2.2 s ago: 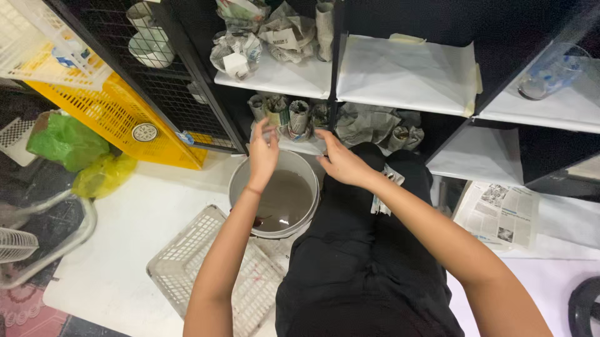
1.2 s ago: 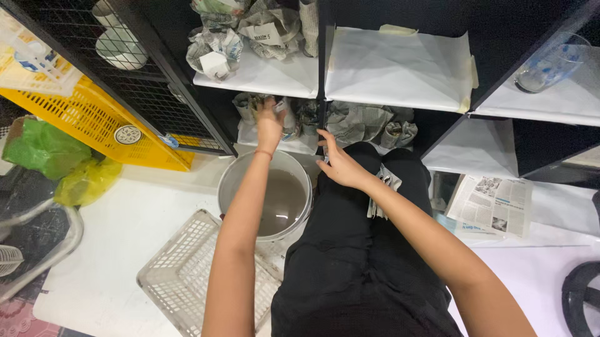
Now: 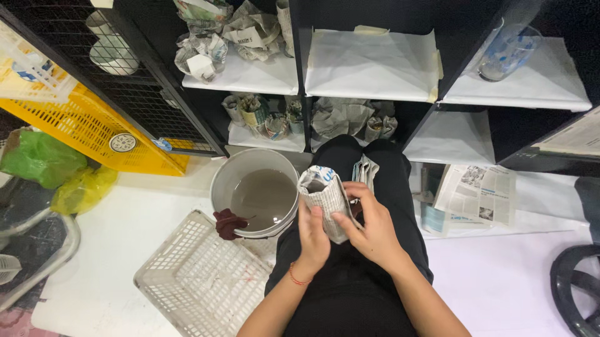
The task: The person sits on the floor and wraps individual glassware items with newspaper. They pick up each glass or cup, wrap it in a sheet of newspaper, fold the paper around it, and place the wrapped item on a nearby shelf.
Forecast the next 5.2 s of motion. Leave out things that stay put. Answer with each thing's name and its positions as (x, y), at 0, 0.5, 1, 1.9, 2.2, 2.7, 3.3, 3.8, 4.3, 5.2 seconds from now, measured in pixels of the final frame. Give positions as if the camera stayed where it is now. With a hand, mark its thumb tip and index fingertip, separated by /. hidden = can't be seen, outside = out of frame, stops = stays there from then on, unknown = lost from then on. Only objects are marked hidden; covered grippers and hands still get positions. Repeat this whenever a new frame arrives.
clear drinking glass: hidden hidden hidden hidden hidden hidden hidden hidden (345, 205) (350, 160)
newspaper sheet with blue headline: (326, 201) (342, 218) (349, 221) (361, 223) (362, 220) (362, 217) (379, 217) (398, 221) (421, 217) (449, 190)
left hand: (316, 208)/(314, 184) (363, 235)/(334, 194) (360, 239)/(348, 198) (363, 246)/(358, 204) (364, 240)/(359, 200) (347, 225)/(357, 207) (360, 214)/(365, 202) (364, 214)/(365, 204) (357, 210)/(354, 200) (362, 161)/(349, 141)
right hand: (338, 215)/(347, 194) (360, 219)/(364, 208) (356, 224)/(360, 210) (386, 226)/(385, 208) (382, 211)/(386, 206) (377, 214)/(397, 187) (409, 199)/(401, 191) (450, 215)/(438, 214) (493, 212)/(489, 204) (526, 206)/(526, 198)

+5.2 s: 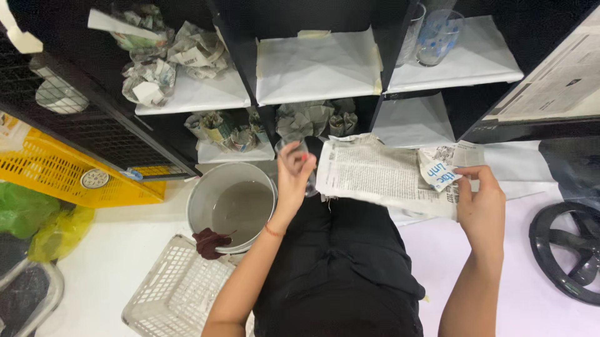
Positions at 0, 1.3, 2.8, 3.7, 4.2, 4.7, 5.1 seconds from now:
clear drinking glass: (296, 163) (498, 1) (455, 10) (449, 21) stops
newspaper sheet with blue headline: (394, 176) (410, 126) (432, 99) (406, 202) (351, 175) (358, 205) (348, 240)
left hand: (311, 161)/(298, 144) (511, 17)/outside (457, 22)/outside (404, 184)/(408, 161) (349, 187)/(355, 169) (348, 209)/(362, 187) (311, 213)/(328, 201)
right hand: (460, 179)/(459, 172) (460, 98)/(477, 73) (452, 66)/(462, 49) (463, 154)/(481, 121) (423, 184)/(381, 177) (353, 213)/(380, 170) (378, 222)/(366, 209)

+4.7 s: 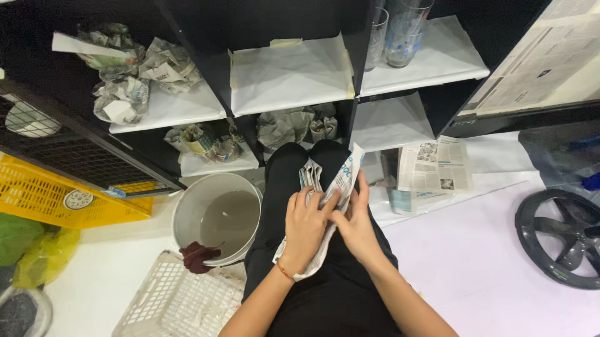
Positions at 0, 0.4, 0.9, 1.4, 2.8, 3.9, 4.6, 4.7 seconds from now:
newspaper sheet with blue headline: (336, 206) (329, 242) (330, 234) (329, 233) (297, 231) (310, 221) (323, 224) (321, 224)
left hand: (326, 211)/(338, 189) (291, 217)/(306, 205) (299, 203)/(307, 184) (308, 210)/(300, 179) (268, 210)/(296, 178) (280, 227)/(291, 180) (305, 221)/(304, 217) (294, 213)/(296, 212)
right hand: (332, 214)/(356, 170) (357, 222)/(346, 210) (378, 229)/(363, 233) (382, 235)/(360, 231) (319, 266)/(299, 261) (329, 221)/(347, 185) (338, 220)/(346, 213) (345, 218)/(349, 214)

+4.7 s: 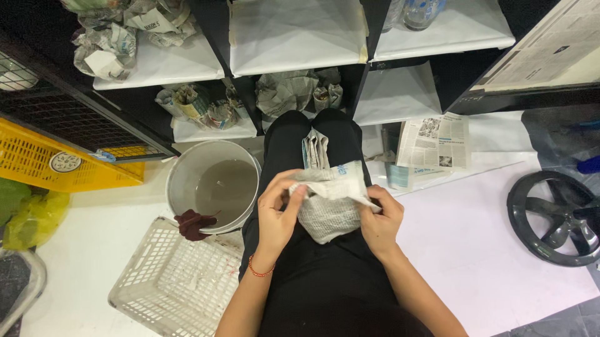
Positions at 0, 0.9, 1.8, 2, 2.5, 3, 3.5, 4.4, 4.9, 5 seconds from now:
newspaper sheet with blue headline: (331, 201) (329, 213) (335, 215) (336, 210) (330, 212) (341, 234) (340, 219) (336, 207) (335, 196) (348, 187)
left hand: (305, 189)/(306, 188) (329, 215)/(305, 173) (294, 197)/(290, 169) (316, 205)/(294, 176) (320, 221)/(293, 164) (298, 225)/(323, 217) (310, 216)/(309, 219) (316, 198)/(319, 182) (312, 182)/(298, 153) (307, 161)/(283, 136)
right hand: (356, 195)/(360, 191) (355, 192)/(352, 197) (362, 186)/(351, 180) (361, 185)/(358, 178) (348, 210)/(339, 201) (366, 228)/(357, 225) (362, 220)/(362, 220) (373, 209)/(378, 213) (347, 197)/(345, 192) (361, 187)/(359, 186)

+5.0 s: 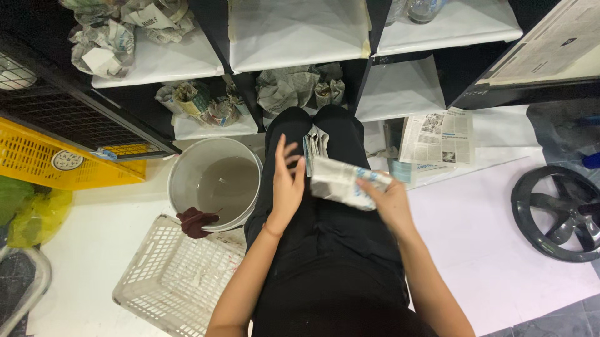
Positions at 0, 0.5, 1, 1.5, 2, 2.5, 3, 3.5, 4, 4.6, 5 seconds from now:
newspaper sheet with blue headline: (346, 183) (348, 161) (308, 142) hidden hidden hidden hidden hidden hidden hidden hidden
bundle of folded newspaper sheets: (316, 145) (315, 145) (302, 143) (306, 146) (299, 160) stops
newspaper sheet with red letters and blue stripe: (221, 112) (221, 112) (221, 112) (221, 112) (221, 112) (221, 112) (221, 112) (221, 112) (221, 112) (221, 111) (213, 122)
left hand: (304, 158)/(280, 133) (312, 155)/(300, 119) (308, 151)/(283, 122) (311, 149)/(301, 133) (254, 145)/(255, 129) (122, 87)/(82, 58) (127, 84)/(97, 64) (129, 89)/(104, 71) (131, 97)/(96, 76) (221, 123)/(223, 117) (213, 138)/(214, 128)
right hand: (359, 184)/(357, 182) (358, 161)/(366, 137) (313, 149)/(311, 124) (310, 154)/(311, 134) (257, 143)/(247, 121) (164, 94)/(137, 65) (170, 78)/(148, 63) (176, 91)/(148, 78) (183, 100)/(158, 90) (234, 129)/(223, 122) (237, 132)/(228, 124)

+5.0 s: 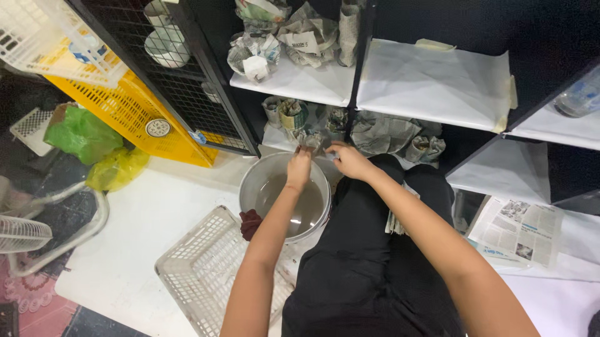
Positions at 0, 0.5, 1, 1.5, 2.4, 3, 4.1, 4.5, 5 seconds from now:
newspaper sheet with red letters and blue stripe: (308, 140) (348, 181) (421, 228) (446, 248) (443, 251) (444, 271) (491, 251) (510, 310) (596, 247)
dark cup with white interior: hidden hidden hidden hidden hidden hidden (441, 254) (595, 229) outside
left hand: (307, 156)/(310, 148) (346, 206)/(350, 197) (408, 248)/(415, 223) (443, 258)/(442, 254) (454, 301)/(443, 252) (444, 299)/(437, 264) (458, 279)/(435, 221) (598, 261)/(596, 198) outside
right hand: (335, 161)/(328, 151) (362, 185)/(355, 161) (440, 246)/(442, 205) (483, 280)/(471, 222) (494, 266)/(458, 225) (502, 258)/(444, 231) (542, 251)/(567, 253) (559, 262)/(569, 239) outside

